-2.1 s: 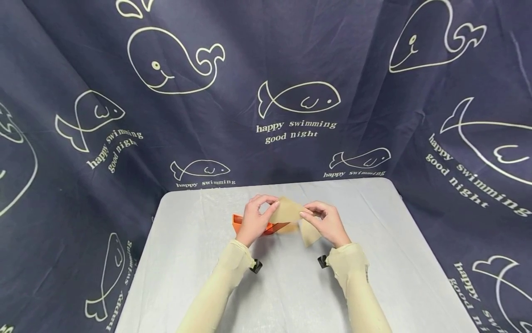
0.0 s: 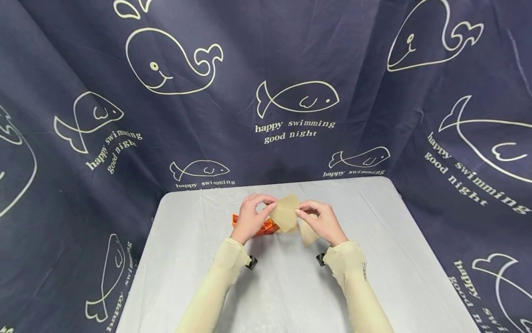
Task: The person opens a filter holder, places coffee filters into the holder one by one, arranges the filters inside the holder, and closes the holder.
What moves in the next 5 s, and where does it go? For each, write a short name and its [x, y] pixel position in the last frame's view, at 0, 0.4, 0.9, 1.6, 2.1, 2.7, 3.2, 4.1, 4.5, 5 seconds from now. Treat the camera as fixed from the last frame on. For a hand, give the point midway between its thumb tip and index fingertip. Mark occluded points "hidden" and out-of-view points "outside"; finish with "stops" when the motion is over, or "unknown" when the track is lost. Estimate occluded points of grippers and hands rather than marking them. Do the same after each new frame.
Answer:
orange filter holder with amber lid: [267, 227] [267, 227] [267, 227] [267, 227] [267, 227] [267, 227] [258, 228] [252, 229] stops
brown paper coffee filter: [286, 213] [286, 212] [285, 215] [285, 218] [285, 217] [277, 210] [260, 213] [249, 218] stops
left hand: [282, 204] [281, 204] [281, 205] [281, 207] [278, 206] [235, 208] [242, 219] stops
right hand: [301, 211] [301, 212] [299, 214] [300, 216] [297, 214] [291, 208] [271, 211] [263, 217] [261, 220] [260, 223]

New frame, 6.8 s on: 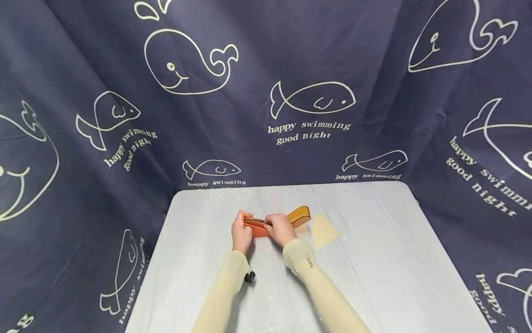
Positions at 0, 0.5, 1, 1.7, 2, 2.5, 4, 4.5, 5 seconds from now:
brown paper coffee filter: [323, 230] [323, 230] [323, 230] [323, 230] [323, 229] [322, 230] [299, 215] [290, 213] [288, 217]
left hand: [253, 223] [251, 223] [256, 211] [313, 241] [316, 245] [316, 246] [294, 206] [291, 207] [288, 203]
right hand: [268, 226] [271, 223] [301, 203] [338, 223] [336, 230] [337, 230] [319, 212] [308, 211] [302, 217]

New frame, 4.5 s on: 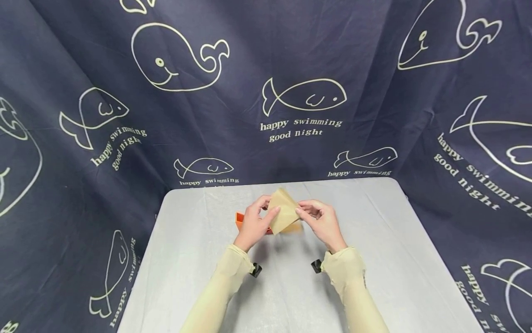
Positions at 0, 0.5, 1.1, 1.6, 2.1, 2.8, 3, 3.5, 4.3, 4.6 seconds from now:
brown paper coffee filter: [283, 211] [281, 215] [281, 212] [282, 218] [280, 212] [283, 215] [281, 212] [280, 216] [281, 219] [280, 221]
right hand: [301, 209] [295, 215] [293, 220] [295, 222] [295, 221] [298, 220] [300, 215] [300, 217] [295, 220] [295, 220]

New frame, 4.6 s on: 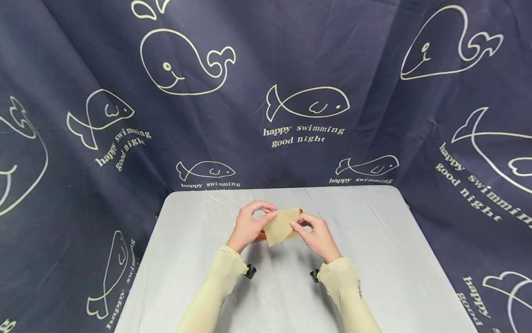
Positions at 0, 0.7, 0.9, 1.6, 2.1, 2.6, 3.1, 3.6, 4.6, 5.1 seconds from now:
brown paper coffee filter: [281, 226] [282, 228] [282, 229] [282, 226] [282, 222] [281, 217] [264, 215] [253, 218] [250, 225] [250, 224]
left hand: [282, 212] [284, 213] [284, 214] [279, 212] [278, 212] [245, 209] [244, 220] [246, 226] stops
right hand: [296, 225] [295, 226] [294, 226] [296, 224] [296, 218] [295, 216] [277, 214] [264, 218] [261, 226] [261, 225]

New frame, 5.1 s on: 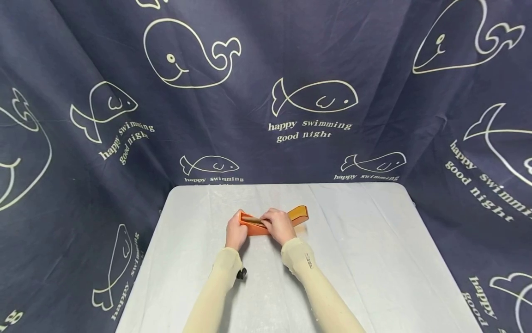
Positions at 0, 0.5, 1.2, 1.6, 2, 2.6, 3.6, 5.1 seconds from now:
right hand: [265, 221] [264, 224] [270, 218] [293, 202] [312, 201] [310, 210] [302, 209] [253, 216]

